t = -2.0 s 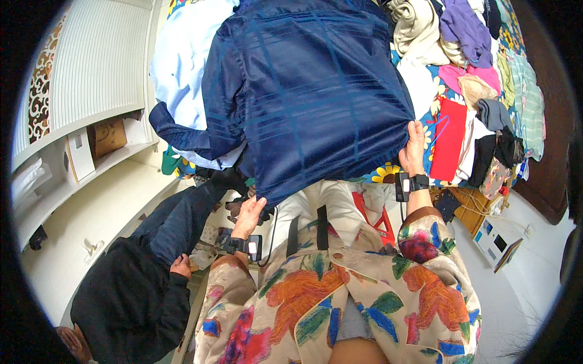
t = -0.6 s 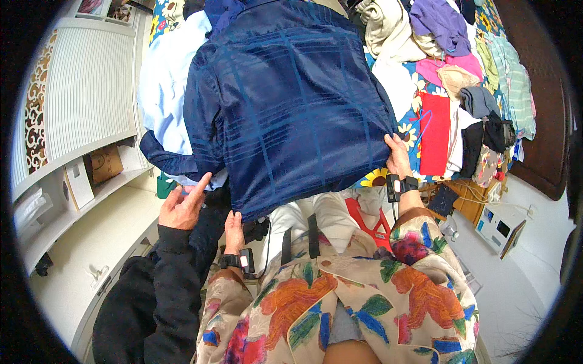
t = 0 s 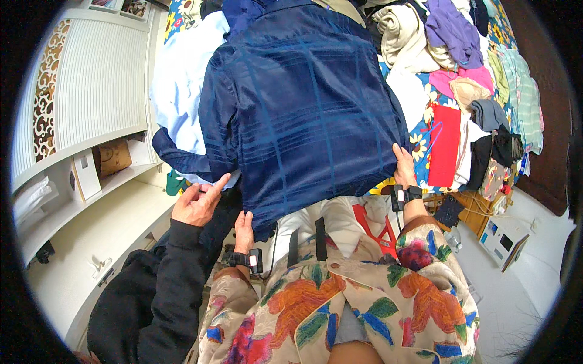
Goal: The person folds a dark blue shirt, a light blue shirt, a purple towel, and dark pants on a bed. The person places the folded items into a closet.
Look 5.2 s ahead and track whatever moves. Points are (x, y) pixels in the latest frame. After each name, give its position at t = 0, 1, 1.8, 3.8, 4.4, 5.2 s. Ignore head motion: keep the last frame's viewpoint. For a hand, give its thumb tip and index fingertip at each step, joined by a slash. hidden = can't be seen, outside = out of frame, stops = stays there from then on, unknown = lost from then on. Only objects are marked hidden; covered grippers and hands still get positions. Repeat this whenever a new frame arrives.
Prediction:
dark blue plaid shirt on hanger: (310, 116) (304, 106) (319, 102) hidden (497, 338) (512, 325)
left hand: (189, 182)/(223, 175) (231, 167)/(232, 163) (260, 35)/(250, 27) (343, 157)/(356, 149) (360, 155)/(369, 151) (325, 150)/(334, 145)
right hand: (393, 145)/(389, 144) (390, 151)/(391, 147) (404, 170)/(404, 169) unknown

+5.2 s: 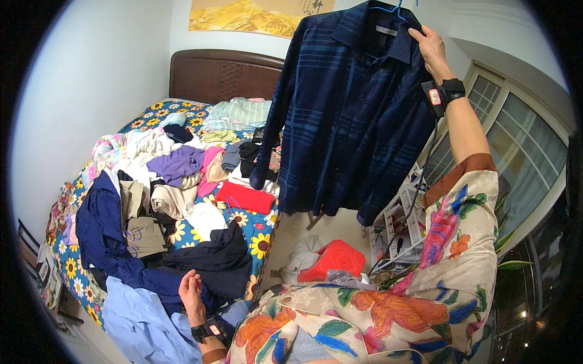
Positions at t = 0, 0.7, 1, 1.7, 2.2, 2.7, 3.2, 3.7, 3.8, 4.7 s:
dark blue plaid shirt on hanger: (351, 114) (339, 116) (328, 117) (255, 138) (192, 144) (200, 239) (138, 313) (179, 299) (181, 297) (186, 282)
light blue shirt: (141, 323) (141, 323) (141, 323) (141, 323) (141, 323) (141, 323) (141, 323) (141, 323) (141, 323) (107, 363)
left hand: (192, 276)/(193, 271) (201, 263)/(199, 257) (223, 235)/(203, 220) (128, 280)/(137, 272) outside/(91, 358) unknown
right hand: (409, 29)/(409, 30) (414, 28)/(413, 23) (421, 19)/(414, 12) (337, 8)/(328, 1) (263, 32)/(255, 24) (254, 59)/(245, 44) (82, 223)/(81, 218) (134, 211)/(134, 211) (134, 197)/(137, 198) (195, 240)/(192, 239)

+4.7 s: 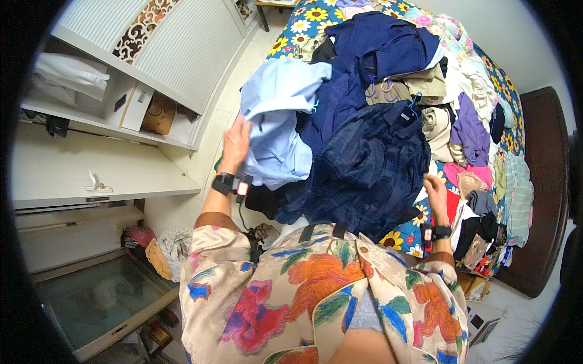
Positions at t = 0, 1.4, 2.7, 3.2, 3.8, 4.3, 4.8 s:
light blue shirt: (278, 123) (362, 162) (359, 231) (361, 213) (371, 199) (369, 210) (374, 239)
left hand: (249, 123)/(246, 118) (314, 153)/(280, 87) (241, 142)/(234, 133) (254, 135)/(240, 137) (294, 160)/(278, 144) (306, 165)/(291, 132) (267, 163)/(274, 126)
right hand: (424, 181)/(423, 175) (389, 47)/(373, 52) (355, 123)/(354, 125) (360, 116)/(360, 116) (355, 125)/(352, 125) (359, 154)/(359, 143) (385, 139)/(381, 121)

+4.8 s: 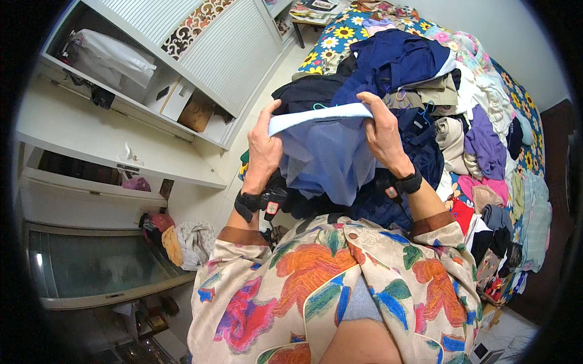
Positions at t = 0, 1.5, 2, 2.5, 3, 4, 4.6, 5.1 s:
light blue shirt: (326, 153) (262, 218) (276, 228) (232, 273) (230, 297) (321, 105) (354, 156) (354, 156)
navy polo shirt: (353, 91) (353, 91) (353, 91) (352, 111) (349, 112) (458, 240) (363, 206) (326, 193)
green plastic hanger: (322, 106) (322, 106) (322, 106) (331, 110) (350, 100) (524, 251) (332, 156) (332, 162)
left hand: (272, 132)/(279, 103) (206, 245)/(204, 237) (236, 243)/(227, 228) (217, 269)/(202, 259) (220, 279)/(200, 269) (290, 96)/(279, 70) (319, 148)/(283, 99) (267, 142)/(274, 129)
right hand: (372, 117)/(364, 98) (237, 252)/(230, 239) (272, 231)/(269, 221) (336, 134)/(341, 127) (350, 119)/(350, 116) (525, 271)/(538, 257) (418, 188)/(402, 158) (375, 144)/(363, 136)

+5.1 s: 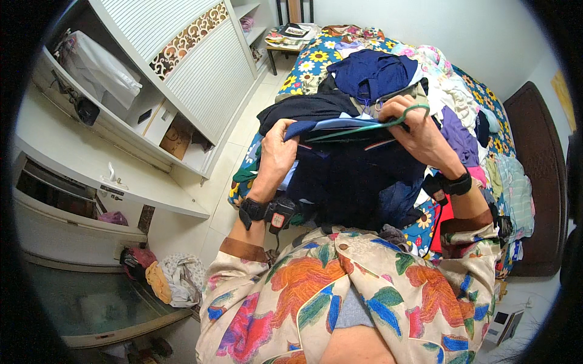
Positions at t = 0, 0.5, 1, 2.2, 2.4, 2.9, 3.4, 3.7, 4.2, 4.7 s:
navy polo shirt: (351, 173) (359, 170) (360, 174) (303, 194) (284, 189) (301, 189) (345, 143) (349, 149) stops
green plastic hanger: (373, 127) (380, 136) (379, 150) (451, 237) (462, 250) (460, 226) (460, 217) (425, 225) (418, 232) (469, 213)
left hand: (294, 136)/(300, 125) (297, 126)/(305, 120) (309, 152)/(320, 148) (234, 182)/(246, 174) (211, 169)/(223, 159) (234, 139)/(246, 133) (311, 94)/(297, 90) (309, 217)/(305, 218) (283, 222)/(279, 221) (374, 192)/(378, 183)
right hand: (393, 118)/(386, 112) (393, 145)/(389, 135) (413, 148)/(403, 151) (461, 243)/(462, 239) (469, 261)/(470, 256) (460, 232)/(459, 236) (462, 224)/(456, 223) (427, 242)/(420, 239) (405, 246)/(404, 248) (447, 228)/(450, 235)

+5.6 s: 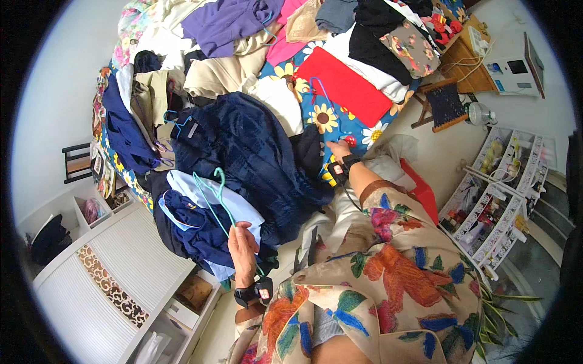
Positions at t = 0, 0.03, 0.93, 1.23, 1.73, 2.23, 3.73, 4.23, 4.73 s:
green plastic hanger: (220, 207) (220, 210) (168, 226) (150, 237) (166, 181) stops
blue plastic hanger: (322, 114) (322, 113) (184, 66) hidden hidden hidden (306, 65) (297, 93) (288, 58)
dark pants: (307, 150) (307, 150) (194, 225) (113, 352) hidden (120, 265) (197, 297) (182, 281) (221, 223)
left hand: (241, 225)/(251, 225) (236, 227)/(246, 226) (179, 245)/(180, 232) (165, 245)/(163, 234) (161, 212)/(131, 185) (129, 236)/(124, 225) outside/(143, 355) (132, 343)/(125, 328) (222, 278)/(231, 265)
right hand: (330, 137)/(333, 143) (328, 135)/(330, 141) (172, 104)/(181, 121) unknown

